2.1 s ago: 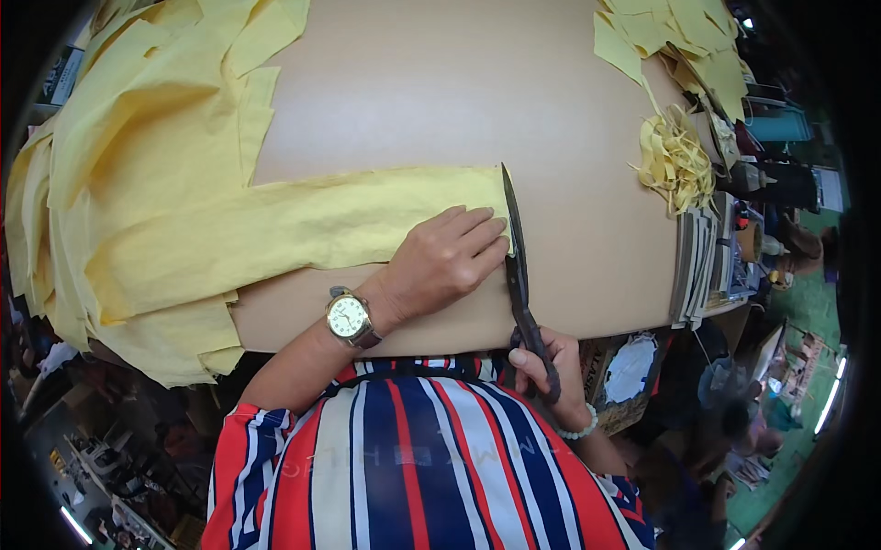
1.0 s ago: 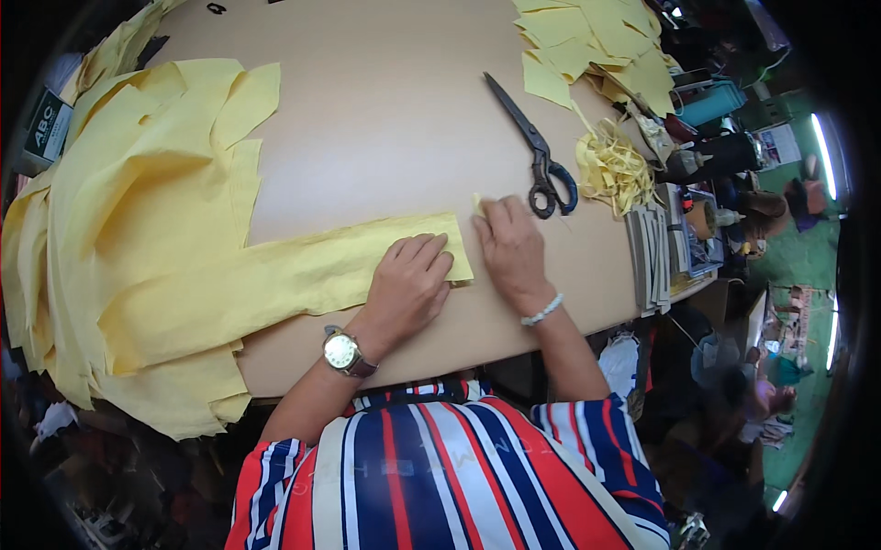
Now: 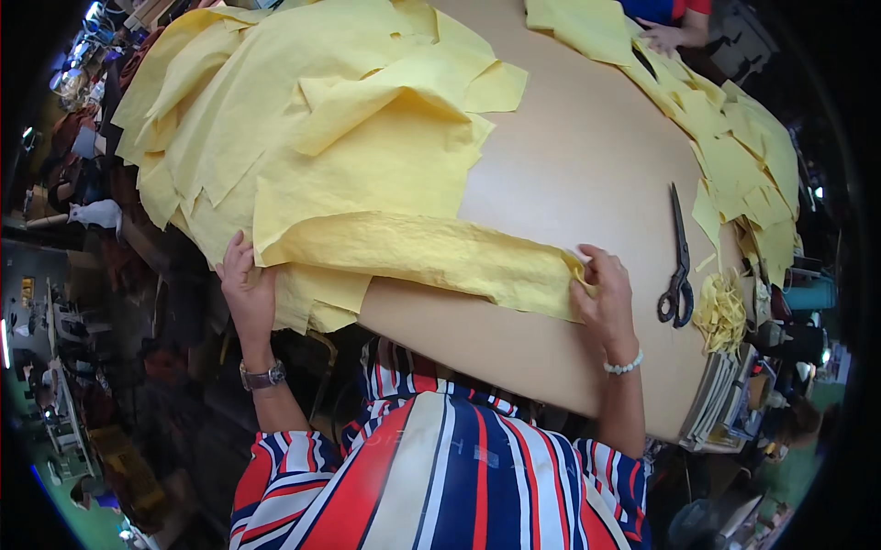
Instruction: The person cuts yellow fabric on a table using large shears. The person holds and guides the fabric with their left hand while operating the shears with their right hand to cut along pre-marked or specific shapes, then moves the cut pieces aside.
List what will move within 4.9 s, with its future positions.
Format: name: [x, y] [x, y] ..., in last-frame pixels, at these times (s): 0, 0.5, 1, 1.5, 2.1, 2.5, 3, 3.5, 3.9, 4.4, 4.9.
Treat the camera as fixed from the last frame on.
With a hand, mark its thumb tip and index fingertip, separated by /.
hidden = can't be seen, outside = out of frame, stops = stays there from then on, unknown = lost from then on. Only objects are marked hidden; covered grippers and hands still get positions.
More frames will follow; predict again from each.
large black shears: [681, 261] [681, 261] [681, 261] [680, 257] [703, 271] [633, 387] [583, 432] [585, 419] [581, 421] [588, 411] [589, 404]
yellow U-shaped fabric panel: [365, 206] [235, 201] [482, 112] [479, 128] [471, 122] [482, 118] [494, 130] [491, 131] [499, 135] [497, 129] [491, 127]
left hand: [273, 263]/[256, 237] [62, 124]/[81, 96] [534, 35]/[524, 31] [563, 125]/[570, 92] [571, 368]/[592, 349] [568, 372]/[588, 358] [566, 377]/[587, 366] stops
right hand: [579, 284]/[585, 274] [450, 326]/[442, 305] [582, 326]/[605, 309] [672, 298]/[685, 291] [698, 293]/[699, 301] [618, 426]/[615, 437] [550, 491]/[561, 489] [552, 471]/[565, 469] [546, 473]/[561, 481] [556, 466]/[572, 473] [557, 458]/[570, 470]

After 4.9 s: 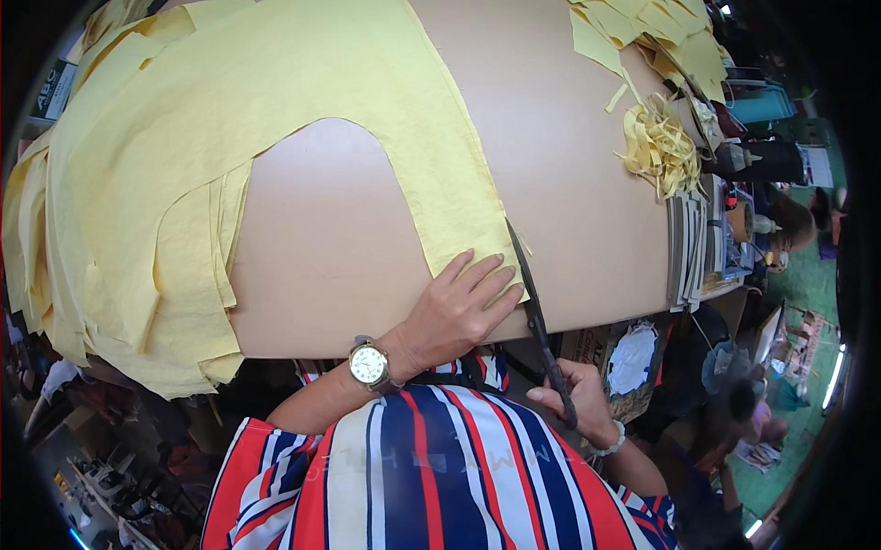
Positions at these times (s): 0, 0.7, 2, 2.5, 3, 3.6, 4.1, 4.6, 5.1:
large black shears: [537, 322] [534, 307] [528, 294] [519, 270] [520, 278] [516, 270] [507, 254] [504, 238] [503, 216]
yellow U-shaped fabric panel: [268, 80] [271, 80] [275, 92] [276, 97] [277, 101] stops
left hand: [496, 311]/[516, 288] [500, 319]/[515, 298] [484, 333]/[518, 295] unknown
right hand: [527, 394]/[552, 398] [521, 378]/[547, 380] [522, 366]/[543, 374] [518, 341]/[536, 347] [522, 346]/[542, 359] [518, 334]/[532, 348] [515, 314]/[519, 329] [512, 295]/[520, 314] [511, 272]/[522, 299]

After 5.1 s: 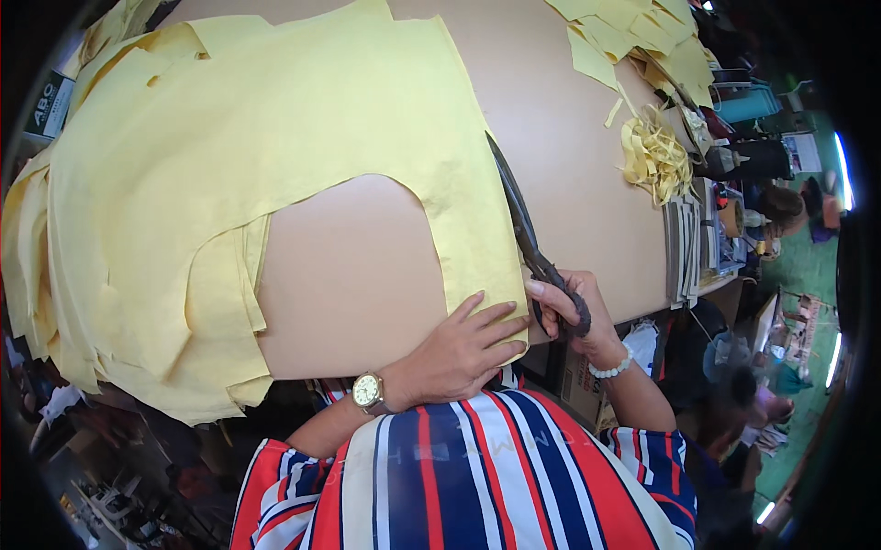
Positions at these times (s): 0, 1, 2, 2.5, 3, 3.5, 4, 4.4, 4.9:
large black shears: [524, 234] [523, 210] [513, 180] [509, 162] [506, 142] [503, 127] [519, 168] [532, 202] [529, 213]
yellow U-shaped fabric panel: [296, 126] [296, 126] [301, 126] [294, 126] [291, 126] [291, 130] [321, 134] [373, 141] [384, 144]
left hand: [501, 362]/[523, 345] [498, 364]/[520, 348] [494, 367]/[519, 351] [495, 366]/[518, 354] [497, 368]/[516, 355] [499, 370]/[517, 357] [418, 56]/[408, 17] [477, 45]/[484, 44] [486, 61]/[496, 52]
right hand: [530, 284]/[539, 307] [528, 251]/[542, 279] [515, 211]/[530, 242] [512, 193]/[530, 222] [508, 172]/[528, 200] [503, 155]/[525, 180] [534, 232]/[532, 240] [552, 276]/[542, 282] [535, 304]/[533, 294]

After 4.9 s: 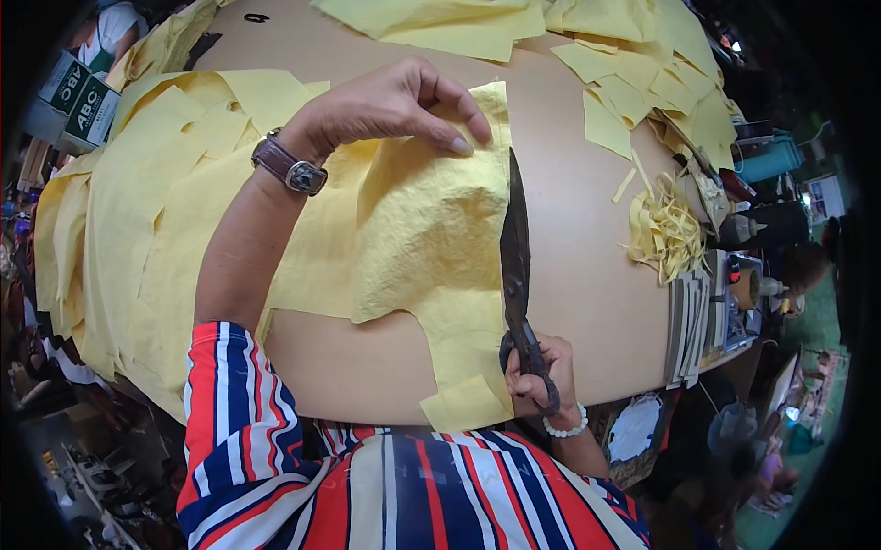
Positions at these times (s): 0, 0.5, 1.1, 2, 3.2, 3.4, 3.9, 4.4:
large black shears: [516, 296] [512, 302] [507, 300] [495, 276] [486, 265] [485, 267] [604, 231] [602, 206]
yellow U-shaped fabric panel: [372, 234] [369, 236] [364, 236] [369, 248] [367, 255] [369, 256] [331, 276] [307, 258]
long thin yellow fabric strip: hidden hidden hidden hidden hidden hidden [474, 261] [487, 315]
left hand: [469, 154]/[484, 141] [463, 153]/[482, 136] [455, 150]/[472, 132] [448, 179]/[468, 156] [441, 205]/[464, 178] [439, 207]/[460, 181] [345, 245]/[371, 241] [210, 242]/[221, 232]
right hand: [507, 385]/[513, 372] [497, 391]/[510, 372] [488, 380]/[509, 377] [468, 371]/[496, 356] [455, 353]/[486, 346] [455, 352]/[486, 351] [582, 269]/[599, 272] [532, 321]/[523, 299]

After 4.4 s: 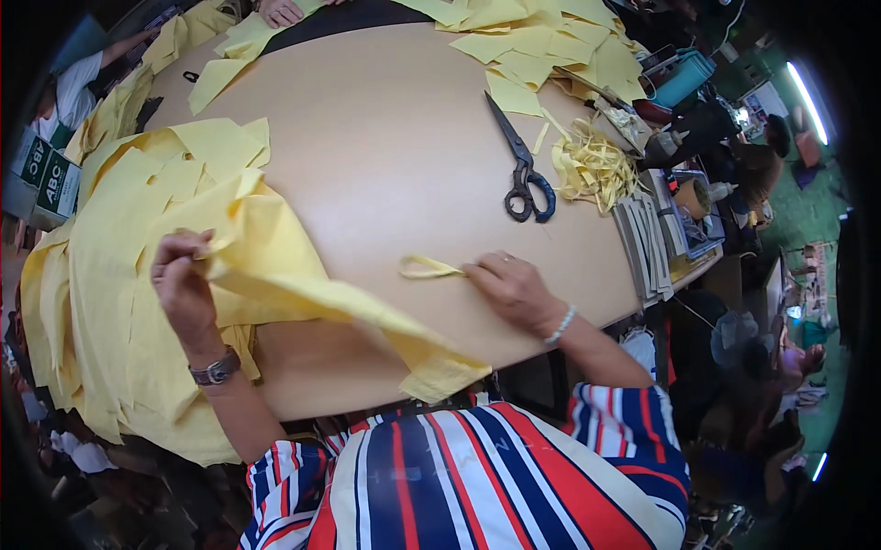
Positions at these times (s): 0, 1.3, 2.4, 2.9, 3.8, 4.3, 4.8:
yellow U-shaped fabric panel: [268, 261] [209, 300] [139, 350] [308, 274] [299, 236] [306, 270] [320, 252]
left hand: [185, 263]/[193, 253] [171, 261]/[151, 239] [83, 193]/[56, 178] [339, 182]/[321, 146] [444, 286]/[451, 266] [425, 522]/[428, 533] [347, 246]/[347, 238]
right hand: [486, 278]/[471, 260] [375, 224]/[364, 196] [250, 219]/[252, 220] [427, 244]/[434, 206] [433, 275]/[433, 255] [437, 269]/[436, 257] [449, 266]/[449, 257]

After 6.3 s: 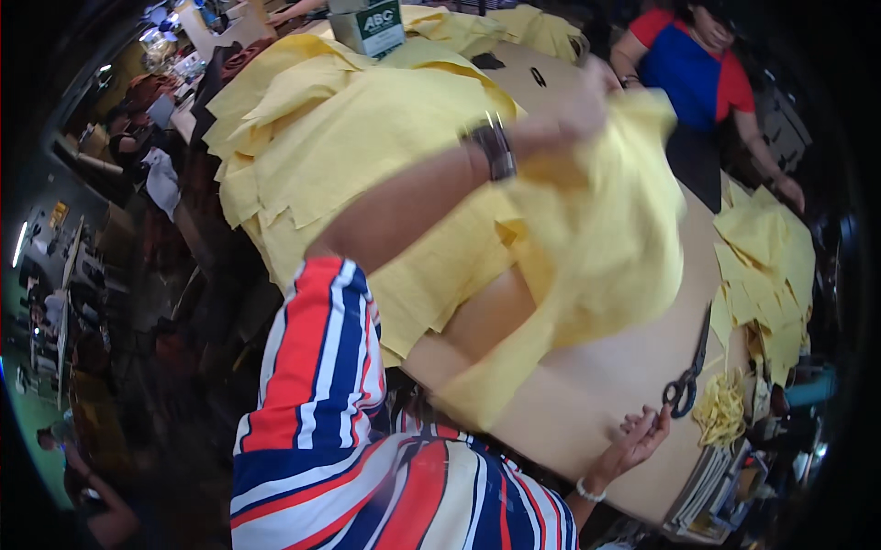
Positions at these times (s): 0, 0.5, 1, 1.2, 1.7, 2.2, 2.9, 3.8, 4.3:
yellow U-shaped fabric panel: [599, 234] [271, 53] [270, 87] stops
yellow U-shaped fabric panel: [372, 137] [372, 137] [372, 137] [396, 127] [385, 150] [549, 182] [640, 176] [533, 319] [556, 324]
left hand: [592, 109]/[600, 87] [231, 58]/[212, 57] [395, 149]/[383, 119] [401, 173]/[405, 153] [426, 209]/[427, 184] [405, 187]/[459, 183] [553, 54]/[555, 53] [586, 233]/[588, 182] [672, 188]/[685, 167]
right hand: [646, 416]/[660, 404] [592, 415]/[612, 402] [582, 416]/[604, 399] [565, 369]/[575, 350] [430, 125]/[415, 133] [714, 244]/[708, 219] [740, 189]/[732, 182] [580, 412]/[636, 393] [559, 436]/[601, 411]

